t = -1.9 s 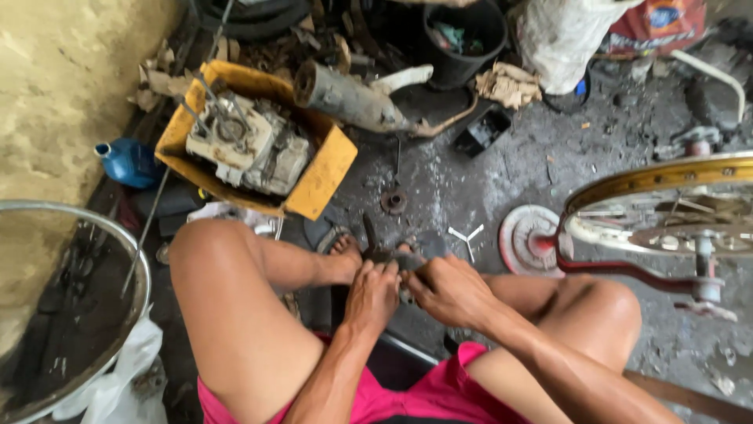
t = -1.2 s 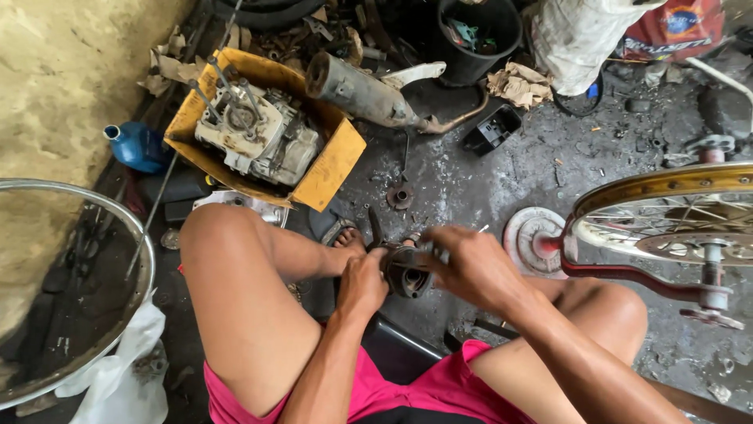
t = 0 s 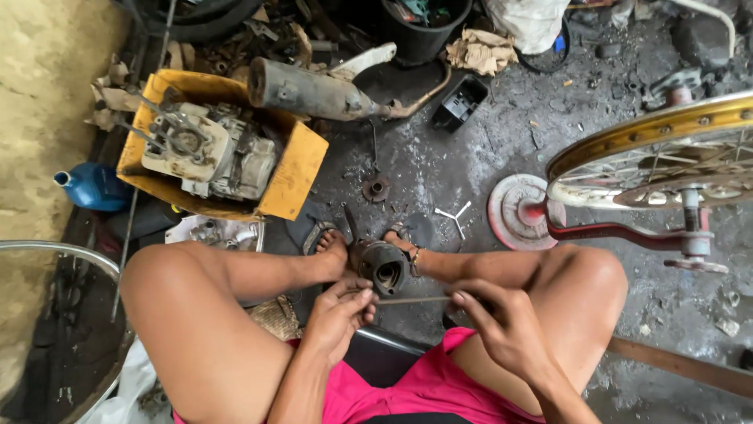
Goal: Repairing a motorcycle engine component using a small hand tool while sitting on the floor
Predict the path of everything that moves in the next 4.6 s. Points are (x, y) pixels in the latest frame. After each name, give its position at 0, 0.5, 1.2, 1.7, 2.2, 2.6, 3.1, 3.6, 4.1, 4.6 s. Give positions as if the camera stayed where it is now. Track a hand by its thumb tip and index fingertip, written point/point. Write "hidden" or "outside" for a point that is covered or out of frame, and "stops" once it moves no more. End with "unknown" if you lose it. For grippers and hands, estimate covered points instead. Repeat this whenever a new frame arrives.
L-shaped metal hex key: (414, 300) (429, 315) (427, 337) (412, 328) (403, 313) (398, 306) (401, 310) (404, 315) (396, 307) (404, 291)
left hand: (371, 295)/(369, 288) (389, 314)/(390, 307) (398, 326)/(399, 321) (389, 307)/(402, 305) (397, 310)/(401, 304) (399, 309)/(398, 305) (402, 307)/(404, 299) (403, 304)/(408, 297) (408, 304)/(406, 297) (371, 296)/(343, 245)
right hand: (455, 296)/(447, 302) (477, 323)/(465, 317) (467, 367)/(456, 350) (435, 366)/(433, 337) (421, 353)/(422, 317) (415, 338)/(418, 319) (399, 317)/(409, 314) (417, 358)/(398, 309) (401, 314)/(407, 323) (398, 301)/(390, 290)

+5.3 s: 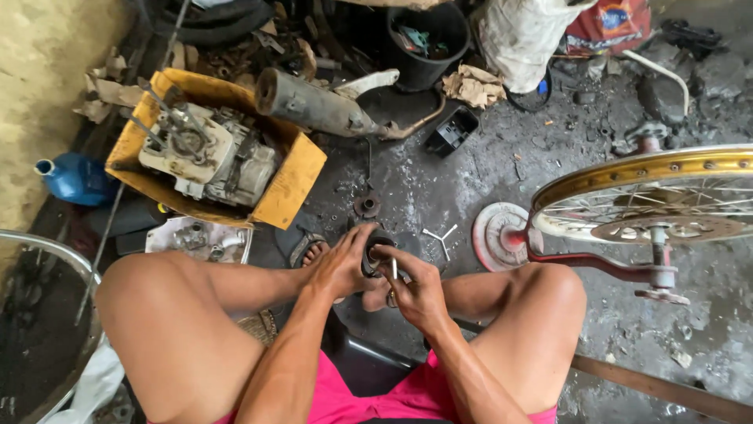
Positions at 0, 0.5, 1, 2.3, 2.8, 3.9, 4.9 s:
dark cylindrical motorcycle muffler: (378, 251) (377, 250) (377, 251) (363, 263) hidden hidden (381, 275)
L-shaped metal hex key: (393, 267) (395, 261) (395, 276) hidden hidden hidden (394, 302)
left hand: (380, 284)/(378, 227) (373, 284)/(380, 219) (373, 286)/(379, 226) (388, 273)/(393, 229) unknown
right hand: (378, 268)/(375, 253) (381, 268)/(376, 257) (384, 271)/(382, 269) (386, 321)/(365, 289) unknown

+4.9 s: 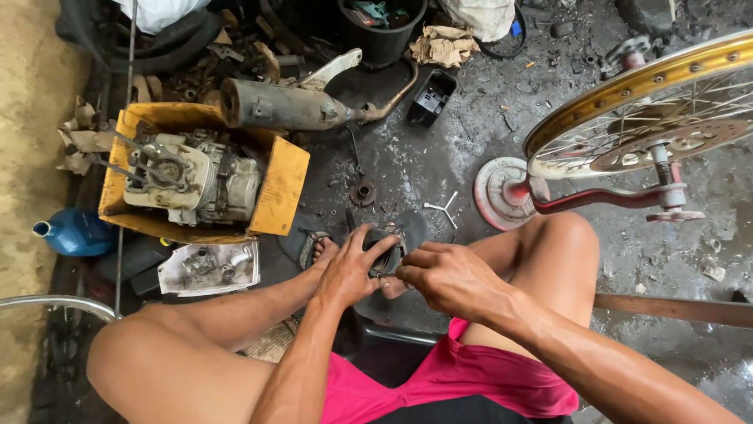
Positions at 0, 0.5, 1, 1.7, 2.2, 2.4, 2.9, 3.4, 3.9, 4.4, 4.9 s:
L-shaped metal hex key: (389, 276) (391, 269) (396, 264) (382, 282) (380, 282) (385, 285) (383, 288) (384, 285) (389, 293) (383, 291) (383, 284)
right hand: (406, 276)/(410, 284) (404, 272)/(407, 281) (400, 283)/(406, 280) (392, 273)/(404, 284) (403, 289)/(387, 273) (388, 293)/(390, 295) (384, 298)/(416, 292) (400, 292)/(390, 279) (396, 317)/(367, 291) (375, 299)/(391, 294) (391, 284)/(389, 277)

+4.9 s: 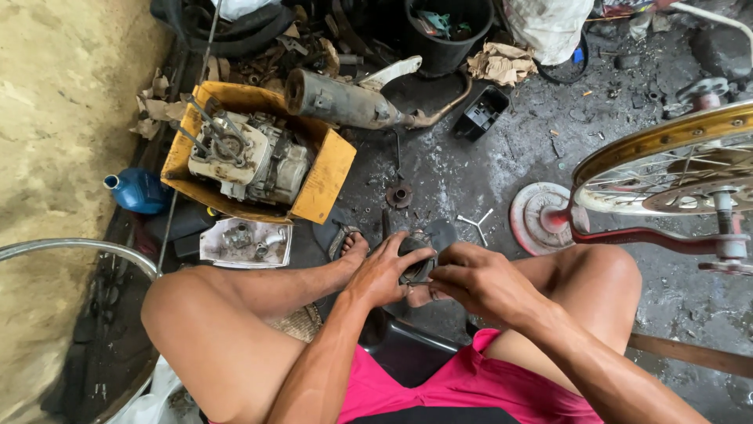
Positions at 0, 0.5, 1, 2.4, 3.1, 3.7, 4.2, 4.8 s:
L-shaped metal hex key: (424, 284) (424, 283) (424, 289) (441, 261) (443, 266) stops
left hand: (409, 292)/(430, 252) (412, 292)/(430, 250) (412, 294)/(431, 253) (424, 275)/(418, 261) (422, 273)/(421, 265) (424, 274)/(421, 267) (428, 278)/(427, 272) (428, 278)/(428, 273)
right hand: (432, 285)/(430, 279) (436, 295)/(437, 286) (428, 290)/(445, 288) (456, 251)/(454, 246) (457, 270)/(454, 268) (450, 286)/(460, 285) (452, 284)/(471, 276) (452, 293)/(465, 290)

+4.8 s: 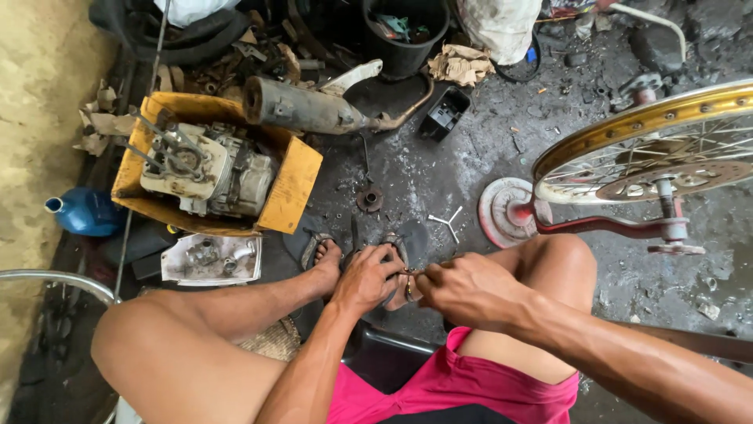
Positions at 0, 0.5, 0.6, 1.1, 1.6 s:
dark cylindrical motorcycle muffler: (382, 273) (362, 265) stops
right hand: (423, 295)/(435, 291) (426, 282)/(445, 275) (428, 284)/(454, 286) (420, 294)/(433, 290) (423, 284)/(446, 276)

